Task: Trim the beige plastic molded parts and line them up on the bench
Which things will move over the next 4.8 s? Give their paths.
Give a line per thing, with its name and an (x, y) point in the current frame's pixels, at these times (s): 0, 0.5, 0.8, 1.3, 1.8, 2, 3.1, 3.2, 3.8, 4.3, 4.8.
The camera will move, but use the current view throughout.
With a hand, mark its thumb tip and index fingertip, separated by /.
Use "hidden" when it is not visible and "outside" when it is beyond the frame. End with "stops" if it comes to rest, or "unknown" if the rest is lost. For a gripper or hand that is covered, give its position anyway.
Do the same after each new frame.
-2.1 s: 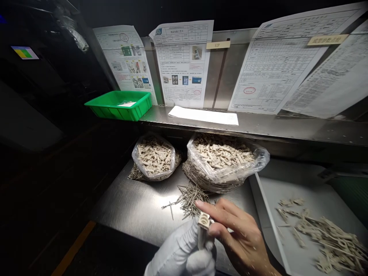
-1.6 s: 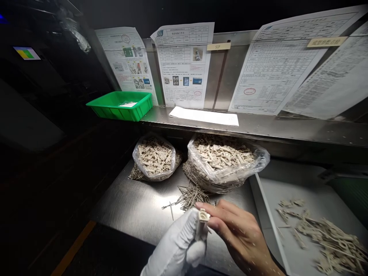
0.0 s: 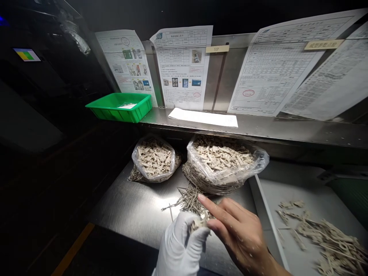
beige plastic molded part: (200, 224) (199, 232) (198, 227) (191, 221) (190, 219) (191, 221) (191, 229) (190, 224) (185, 223) (188, 225) (190, 226)
white-handled trimming knife: (236, 219) (246, 211) (253, 206) (265, 198) (270, 201) (265, 205) (228, 225) (224, 223) (216, 223) (220, 222) (226, 224)
left hand: (205, 222)/(201, 237) (211, 243)/(203, 250) (197, 210)/(200, 259) (194, 221)/(197, 212) (188, 221)/(194, 210) (189, 222)/(191, 211) (195, 227)/(203, 225) (193, 221)/(201, 223) (186, 220)/(194, 226) (190, 224)/(197, 231) (192, 225)/(199, 232)
right hand: (210, 222)/(201, 196) (207, 228)/(196, 202) (210, 216)/(203, 191) (220, 206)/(211, 205) (222, 208)/(222, 227) (212, 206)/(222, 221) (207, 221)/(211, 228) (207, 221)/(205, 223) (204, 223)/(191, 211) (202, 222)/(208, 225) (207, 223)/(212, 223)

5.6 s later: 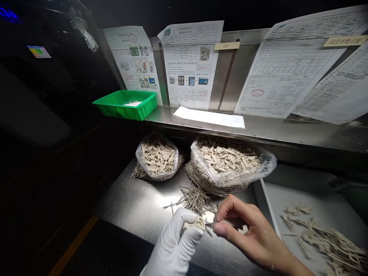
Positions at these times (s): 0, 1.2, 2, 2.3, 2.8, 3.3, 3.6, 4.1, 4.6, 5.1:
beige plastic molded part: (195, 224) (198, 219) (200, 225) (190, 223) (190, 229) (191, 231) (194, 234) (197, 229) (197, 226) (199, 228)
white-handled trimming knife: (231, 225) (229, 218) (227, 208) (230, 218) (237, 239) (237, 241) (234, 233) (229, 221) (230, 224) (231, 228)
left hand: (199, 222)/(201, 233) (199, 217)/(203, 225) (201, 221)/(202, 239) (201, 221)/(196, 223) (200, 229)/(197, 232) (202, 231)/(199, 238) (202, 232)/(200, 240) (207, 232)/(202, 225) (198, 229)/(203, 238) (195, 228)/(206, 227)
right hand: (211, 223)/(219, 227) (211, 215)/(216, 226) (222, 210)/(216, 206) (211, 227)/(199, 202) (208, 231)/(199, 208) (208, 238)/(198, 212) (209, 238)/(198, 209) (212, 219)/(210, 228) (215, 223)/(201, 211) (213, 223)/(214, 228)

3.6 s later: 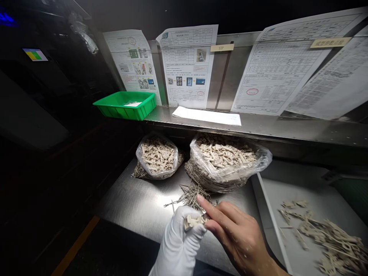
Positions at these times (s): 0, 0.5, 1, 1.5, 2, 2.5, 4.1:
beige plastic molded part: (195, 222) (198, 217) (198, 214) (200, 216) (203, 219) (196, 211) (197, 216)
white-handled trimming knife: (231, 218) (228, 209) (228, 211) (229, 214) (233, 218) (259, 200) (262, 186)
left hand: (202, 219)/(201, 228) (207, 217)/(202, 214) (199, 216)/(204, 227) (196, 215)/(206, 216) (204, 213)/(212, 228) (203, 210)/(200, 215) (206, 212)/(199, 223)
right hand: (209, 225)/(199, 199) (211, 207)/(210, 217) (215, 211)/(201, 201) (212, 212)/(213, 215) (208, 214)/(213, 223) (222, 205)/(221, 206) (226, 210)/(218, 209)

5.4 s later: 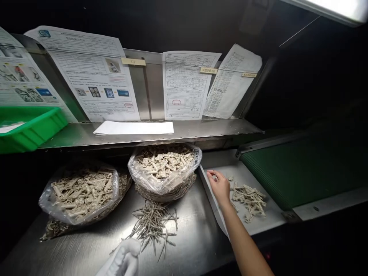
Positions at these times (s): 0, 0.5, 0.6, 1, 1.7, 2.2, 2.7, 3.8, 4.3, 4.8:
white-handled trimming knife: (215, 178) (222, 188) (223, 189) (232, 203) (164, 225) (170, 216) hidden hidden (159, 239) (164, 235)
beige plastic molded part pair: hidden (224, 184) (224, 184) (197, 197) (145, 229) (141, 234) (141, 242) (133, 242) (130, 244) (133, 245)
right hand: (205, 171)/(205, 169) (222, 172)/(223, 170) (225, 172)/(225, 171) (220, 195)/(219, 198) (153, 221)/(159, 238) (151, 218)/(159, 229) (147, 231)/(154, 248) (129, 260)/(118, 226) (134, 259)/(122, 234) (135, 265)/(124, 237)

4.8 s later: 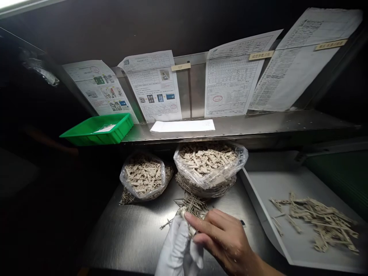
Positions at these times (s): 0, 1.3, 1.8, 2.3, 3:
white-handled trimming knife: (221, 223) (232, 216) (231, 222) hidden hidden
beige plastic molded part pair: (189, 224) hidden hidden (202, 233) (198, 247)
right hand: (198, 239)/(186, 214) (202, 226)/(194, 204) (206, 232)/(195, 205) (210, 235)/(196, 210) (207, 245)/(193, 215)

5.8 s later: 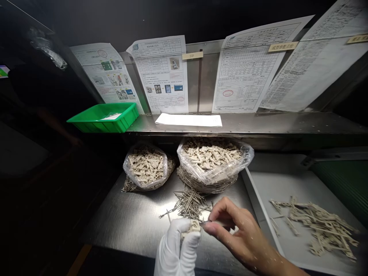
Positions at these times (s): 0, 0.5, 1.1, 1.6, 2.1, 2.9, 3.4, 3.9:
white-handled trimming knife: (221, 224) (223, 224) (237, 203) (250, 190) (217, 225) hidden hidden (223, 225)
beige plastic molded part pair: hidden (192, 229) (190, 230) (187, 235) (185, 234) (181, 231) (185, 233) (186, 231)
right hand: (204, 225)/(212, 226) (205, 226)/(214, 228) (229, 218)/(213, 217) (225, 221)/(209, 219) (197, 231)/(191, 223) (199, 230)/(188, 206) stops

